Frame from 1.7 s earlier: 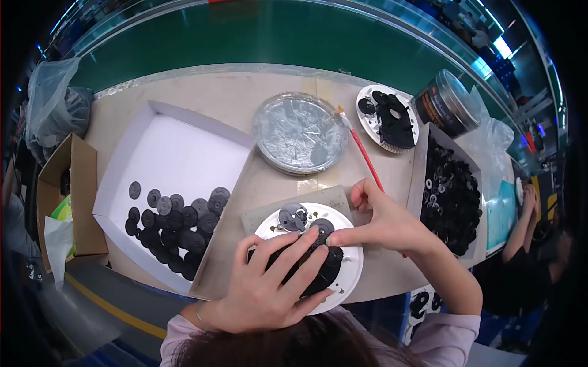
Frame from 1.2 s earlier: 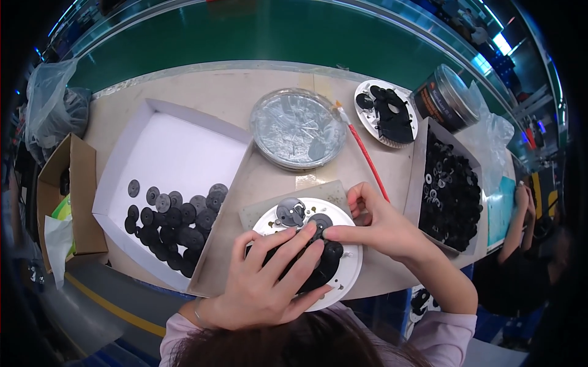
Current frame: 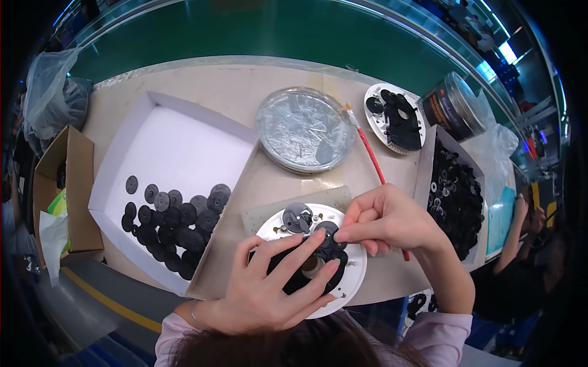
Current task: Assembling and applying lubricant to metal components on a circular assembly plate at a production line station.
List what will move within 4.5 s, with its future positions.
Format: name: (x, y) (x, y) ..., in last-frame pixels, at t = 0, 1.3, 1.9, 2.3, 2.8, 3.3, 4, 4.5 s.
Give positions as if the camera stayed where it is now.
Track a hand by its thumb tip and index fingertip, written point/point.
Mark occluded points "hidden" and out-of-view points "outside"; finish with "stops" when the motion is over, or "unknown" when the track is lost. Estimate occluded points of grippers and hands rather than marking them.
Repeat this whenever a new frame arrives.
red-handled brush: (374, 161) (374, 161) (374, 161) (374, 161) (374, 161) (374, 161) (381, 175) (423, 149)
left hand: (323, 295)/(334, 264) (325, 292)/(329, 255) (322, 291)/(320, 261) (326, 293)/(324, 251) (319, 292)/(324, 250) (317, 291)/(329, 249) (321, 290)/(331, 248) (325, 289)/(334, 250)
right hand: (336, 238)/(344, 237) (345, 246)/(349, 245) (332, 247)/(367, 236) (338, 242)/(370, 212) (362, 265)/(346, 249) (401, 183)/(380, 162) (388, 182)/(383, 180) (394, 139)/(398, 136)

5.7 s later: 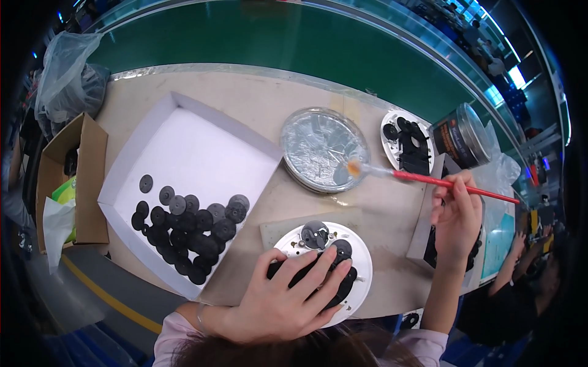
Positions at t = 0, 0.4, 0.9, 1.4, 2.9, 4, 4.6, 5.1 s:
white round assembly plate with black mechanism: (321, 274) (314, 271) (312, 273) (312, 275) (310, 274) (310, 262) (282, 30) (248, 25)
red-handled brush: (439, 183) (449, 273) (388, 307) (412, 321) (431, 276) (378, 226) (376, 196) (376, 196)
left hand: (331, 304)/(344, 268) (325, 301)/(341, 264) (324, 302)/(337, 271) (329, 303)/(334, 275) (328, 302)/(331, 275) (308, 305)/(289, 262) (280, 31)/(268, 14) (241, 12)/outside
right hand: (461, 178)/(449, 180) (469, 277)/(469, 273) (394, 330)/(400, 334) (414, 335)/(423, 334) (452, 276)/(447, 275) (380, 221)/(370, 207) (461, 316)/(469, 313) (412, 293)/(409, 292)

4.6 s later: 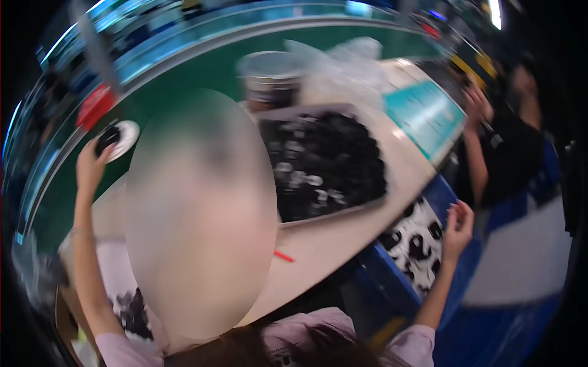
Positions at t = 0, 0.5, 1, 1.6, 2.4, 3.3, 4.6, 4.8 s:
white round assembly plate with black mechanism: (116, 140) (106, 146) (60, 216) stops
white round assembly plate with black mechanism: hidden (390, 221) (447, 189) (208, 278) (216, 290) (222, 291) (209, 291) (209, 293)
large dark gray gear: hidden hidden hidden hidden hidden (145, 296) (195, 269) (195, 272)
left hand: (111, 146)/(100, 139) (93, 142)/(83, 133) (105, 221)/(85, 178) (225, 300)/(190, 268) (240, 309)/(211, 285) (245, 301)/(218, 277) (236, 306)/(212, 279) (236, 308)/(213, 279)
right hand: (449, 212)/(456, 203) (400, 224)/(397, 225) (468, 217)/(463, 194) (231, 247)/(217, 230) (241, 253)/(215, 241) (159, 295)/(150, 284) (213, 262)/(226, 259) (212, 266)/(225, 264)

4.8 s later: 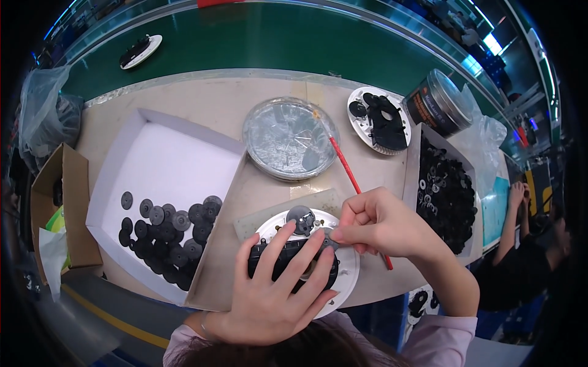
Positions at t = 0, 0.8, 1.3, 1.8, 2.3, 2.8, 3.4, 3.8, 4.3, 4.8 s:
small black gear: hidden hidden hidden (468, 178) (372, 232) hidden hidden hidden hidden hidden
small black gear: hidden hidden hidden hidden hidden hidden (443, 187) (343, 269) (340, 262) (337, 266)
left hand: (328, 292)/(326, 253) (320, 290)/(317, 259) (311, 286)/(312, 255) (319, 291)/(317, 258) (318, 292)/(318, 264) (310, 296)/(308, 266) (315, 290)/(315, 261) (321, 291)/(314, 265) stops
right hand: (328, 236)/(343, 241) (463, 198)/(465, 187) (446, 184)/(446, 174) (462, 178)/(462, 177) (383, 225)/(378, 222) (437, 177)/(435, 174) (442, 181)/(440, 176) (342, 260)/(347, 260) (338, 252)/(344, 261) (334, 255)/(346, 261)

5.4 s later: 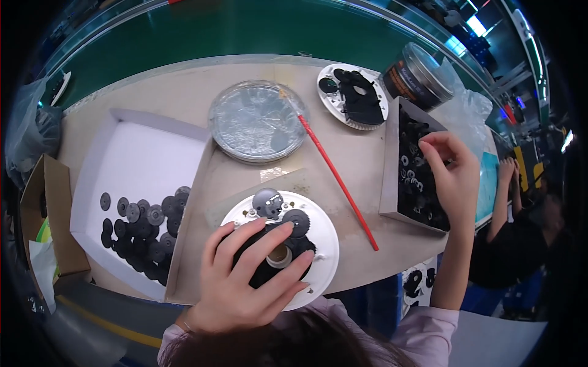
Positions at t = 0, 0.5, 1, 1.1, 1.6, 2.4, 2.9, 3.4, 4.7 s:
red-handled brush: (332, 167) (332, 167) (332, 167) (332, 167) (332, 167) (332, 167) (332, 167) (332, 167) (321, 111)
small black washer: hidden (402, 167) (349, 227) (321, 230) (316, 233) hidden hidden hidden hidden
right hand: (420, 153)/(421, 151) (403, 175)/(402, 160) (365, 215)/(364, 204) (334, 223)/(335, 220) (318, 229)/(320, 229) (332, 226)/(335, 218) (346, 234)/(329, 228) (366, 192)/(345, 179) (289, 114)/(279, 107)

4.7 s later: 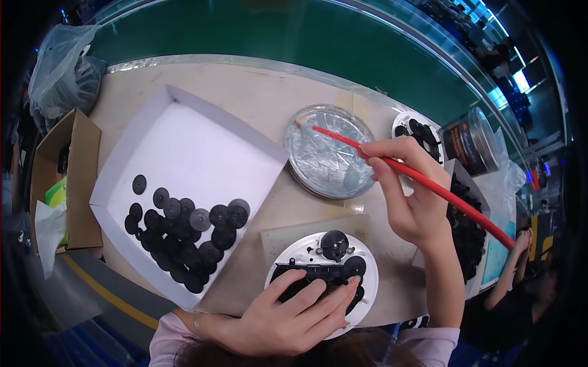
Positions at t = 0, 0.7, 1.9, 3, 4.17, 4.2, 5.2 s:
red-handled brush: (408, 172) (431, 167) (412, 318) (413, 337) (361, 223) stops
white round assembly plate with black mechanism: (322, 284) (324, 285) (323, 284) (325, 283) (322, 284) (322, 287) (285, 29)
left hand: (341, 316)/(342, 295) (338, 317)/(340, 297) (332, 313)/(336, 294) (330, 313)/(336, 295) (312, 303)/(310, 267) (307, 303)/(304, 267) (287, 26)/(273, 4)
right hand: (376, 162)/(370, 153) (445, 164)/(430, 161) (438, 351)/(441, 338) outside/(438, 350) (478, 288)/(494, 278) (483, 297)/(497, 288) (493, 228)/(498, 234)

